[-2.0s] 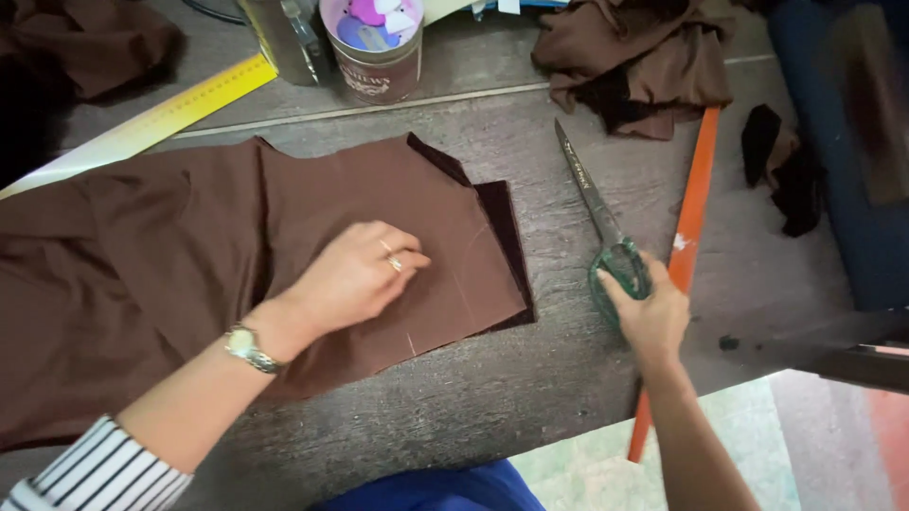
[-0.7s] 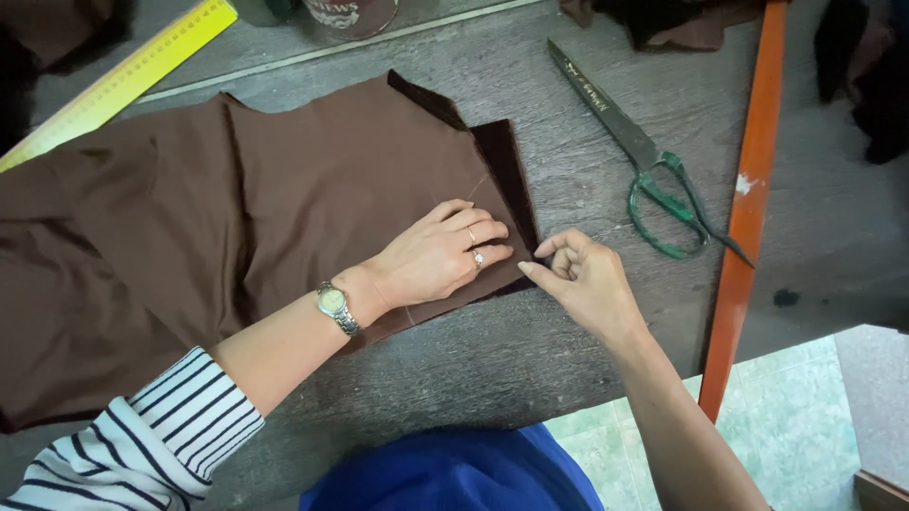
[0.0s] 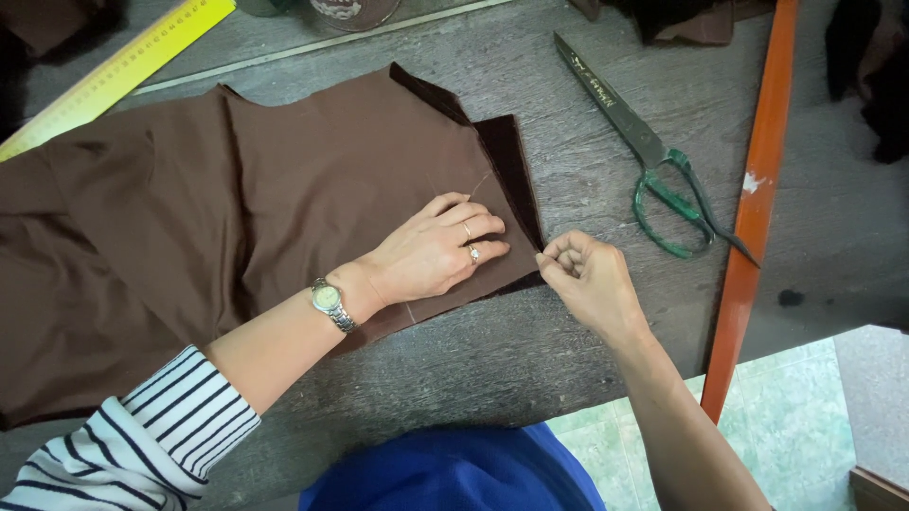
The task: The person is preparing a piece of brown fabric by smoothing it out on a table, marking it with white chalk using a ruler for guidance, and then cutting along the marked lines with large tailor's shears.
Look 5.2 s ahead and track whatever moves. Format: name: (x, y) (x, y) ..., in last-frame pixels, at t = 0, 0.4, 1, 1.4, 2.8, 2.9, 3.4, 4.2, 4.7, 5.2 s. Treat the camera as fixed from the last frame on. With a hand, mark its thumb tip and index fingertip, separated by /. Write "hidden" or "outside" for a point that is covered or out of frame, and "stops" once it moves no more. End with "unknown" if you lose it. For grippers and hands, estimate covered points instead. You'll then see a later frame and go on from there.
large brown fabric piece: (244, 236) (245, 238) (247, 233) (255, 232) (286, 216) stops
left hand: (485, 259)/(496, 248) (486, 267)/(500, 259) (509, 271)/(522, 260) (508, 271)/(528, 260) (522, 268)/(531, 254) (524, 267)/(531, 254) (524, 266)/(531, 254) (525, 265)/(532, 254) (523, 264)/(531, 253) (518, 261)/(525, 253)

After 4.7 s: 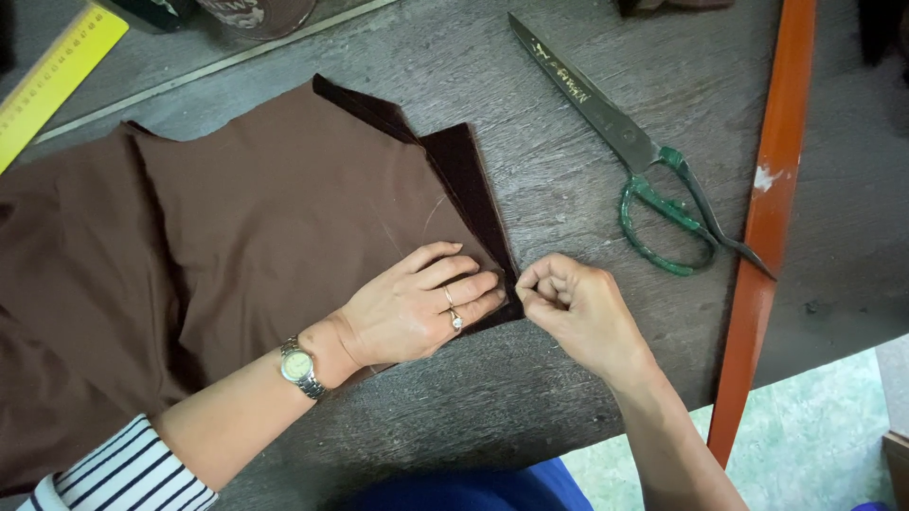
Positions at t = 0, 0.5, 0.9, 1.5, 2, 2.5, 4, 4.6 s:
large brown fabric piece: (207, 271) (205, 273) (205, 272) (203, 275) (192, 284) (194, 273) stops
left hand: (482, 314)/(494, 296) (474, 312)/(486, 297) (482, 309)/(498, 291) (480, 315)/(495, 293) (473, 318)/(485, 300) (491, 268)/(493, 247) (483, 270)/(487, 265) (495, 272)/(504, 265)

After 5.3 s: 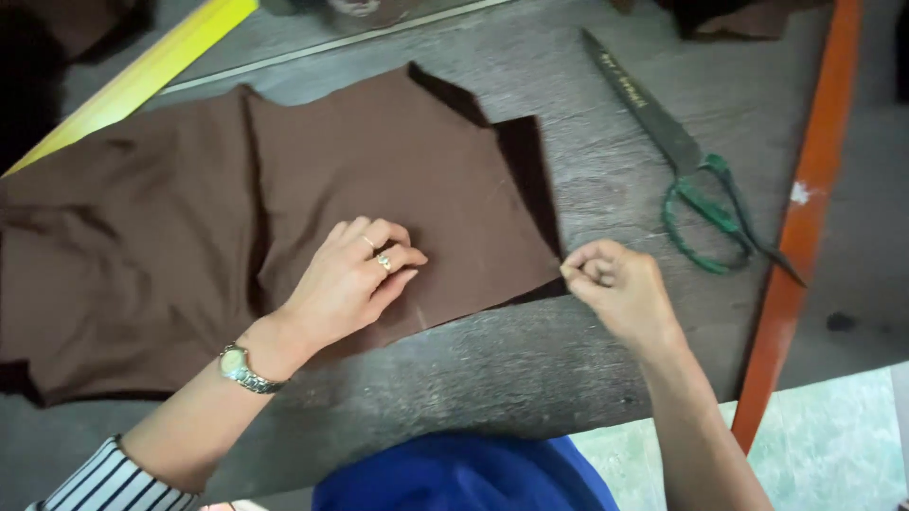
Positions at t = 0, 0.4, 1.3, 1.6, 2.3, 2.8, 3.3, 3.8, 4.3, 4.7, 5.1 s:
large brown fabric piece: (267, 238) (254, 249) (262, 250) (263, 246) (262, 243) (266, 239) (268, 238) (272, 234) (279, 226) stops
left hand: (413, 274)/(418, 263) (374, 305)/(381, 307) (491, 282)/(496, 277) (507, 276)/(532, 255) (515, 274)/(540, 259) (522, 271)/(537, 259) (513, 265)/(523, 259) (521, 271)/(536, 251) (519, 276)/(537, 252) (521, 267)/(529, 256) (526, 265)/(546, 251)
right hand: (570, 278)/(568, 264) (573, 282)/(567, 268) (570, 279)/(569, 266) (570, 278)/(568, 266) (559, 257)/(560, 241) (553, 254)/(552, 245) (555, 253)/(554, 243) (559, 245)/(553, 237) (561, 252)/(556, 241) (562, 250)/(559, 240) (562, 245)/(560, 236)

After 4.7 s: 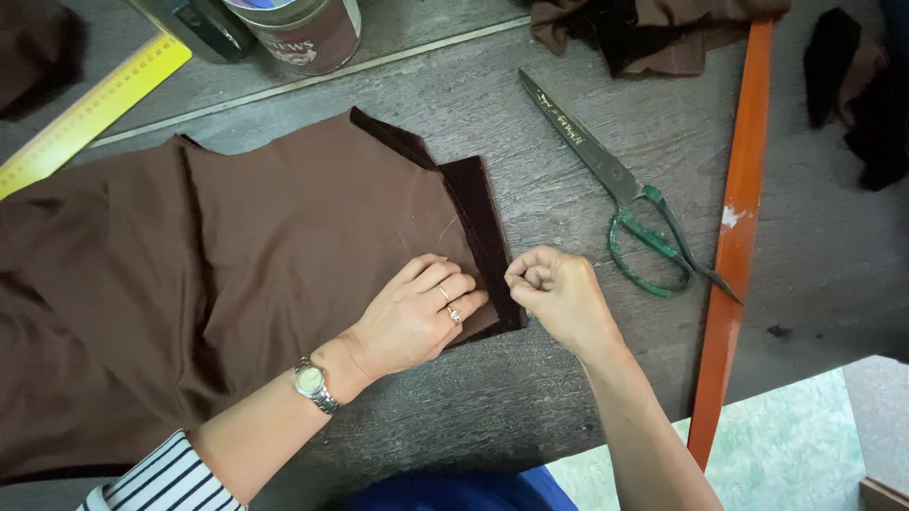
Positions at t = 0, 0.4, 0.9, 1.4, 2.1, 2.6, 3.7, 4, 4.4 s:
left hand: (472, 311)/(480, 298) (477, 309)/(496, 293) (469, 306)/(500, 300) (471, 312)/(503, 305) (469, 304)/(481, 286) (485, 269)/(476, 253) (486, 272)/(484, 263) (486, 268)/(487, 261) (482, 269)/(490, 245)
right hand: (514, 285)/(511, 276) (514, 281)/(512, 273) (539, 299)/(534, 292) (545, 309)/(538, 303) (513, 321)/(501, 312) (512, 320)/(503, 313) (514, 322)/(502, 313) (514, 322)/(503, 315) (508, 319)/(499, 297)

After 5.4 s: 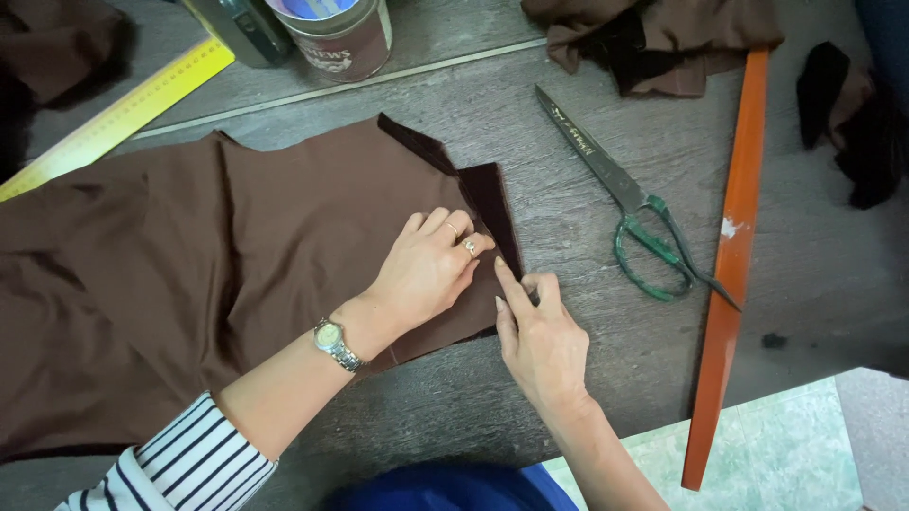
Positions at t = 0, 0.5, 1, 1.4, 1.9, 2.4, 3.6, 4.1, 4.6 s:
large brown fabric piece: (239, 281) (221, 290) (218, 292) (214, 302) (218, 297) (219, 299) (248, 291) stops
long orange ruler: (733, 257) (733, 257) (733, 257) (733, 257) (733, 257) (733, 257) (733, 257) (741, 259) (765, 250)
left hand: (473, 265)/(475, 252) (313, 313)/(327, 287) (302, 313)/(293, 296) (485, 303)/(497, 249) (470, 312)/(472, 249) (437, 314)/(443, 268) (492, 320)/(517, 303) (494, 323)/(518, 305) (499, 323)/(524, 304)
right hand: (503, 301)/(496, 263) (500, 305)/(491, 267) (500, 306)/(493, 269) (499, 305)/(496, 269) (499, 306)/(495, 265) (499, 306)/(494, 268) (656, 265)/(661, 238) (715, 308)/(728, 265) (709, 258)/(721, 214)

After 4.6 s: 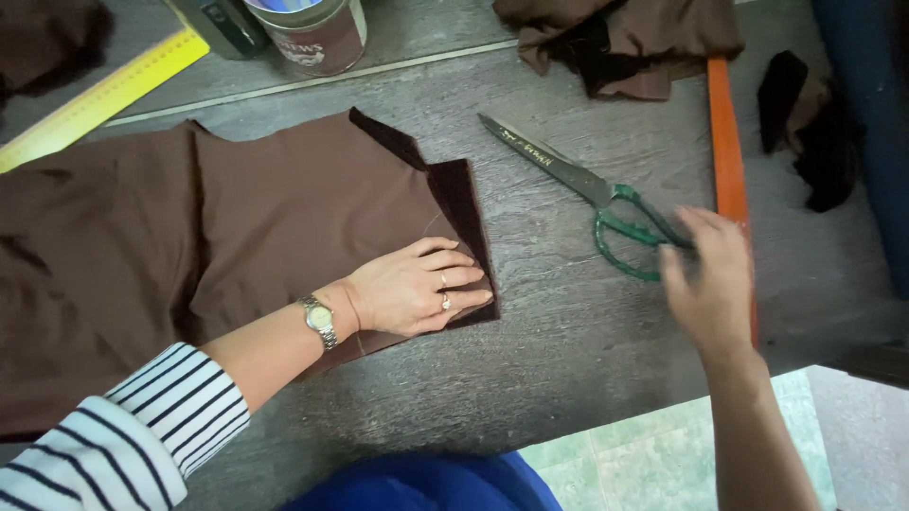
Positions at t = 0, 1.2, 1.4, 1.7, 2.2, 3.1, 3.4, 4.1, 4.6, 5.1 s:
green-handled tailor's shears: (596, 192) (684, 314) (692, 301) (674, 274) (646, 247) (631, 237) (635, 230) (626, 229) (626, 232) (617, 232)
left hand: (463, 311)/(489, 294) (459, 308)/(483, 298) (462, 302)/(490, 296) (476, 296)/(483, 294) (488, 303)/(487, 301) (481, 321)/(484, 300) (480, 322)/(488, 299) (463, 306)/(492, 301) stops
right hand: (668, 253)/(679, 210) (681, 335)/(698, 315) (704, 315)/(700, 294) (686, 274)/(678, 266) (661, 253)/(647, 253) (651, 246)/(631, 227) (649, 250)/(626, 222) (635, 252)/(664, 232) (637, 255)/(657, 243) (629, 252)/(613, 223)

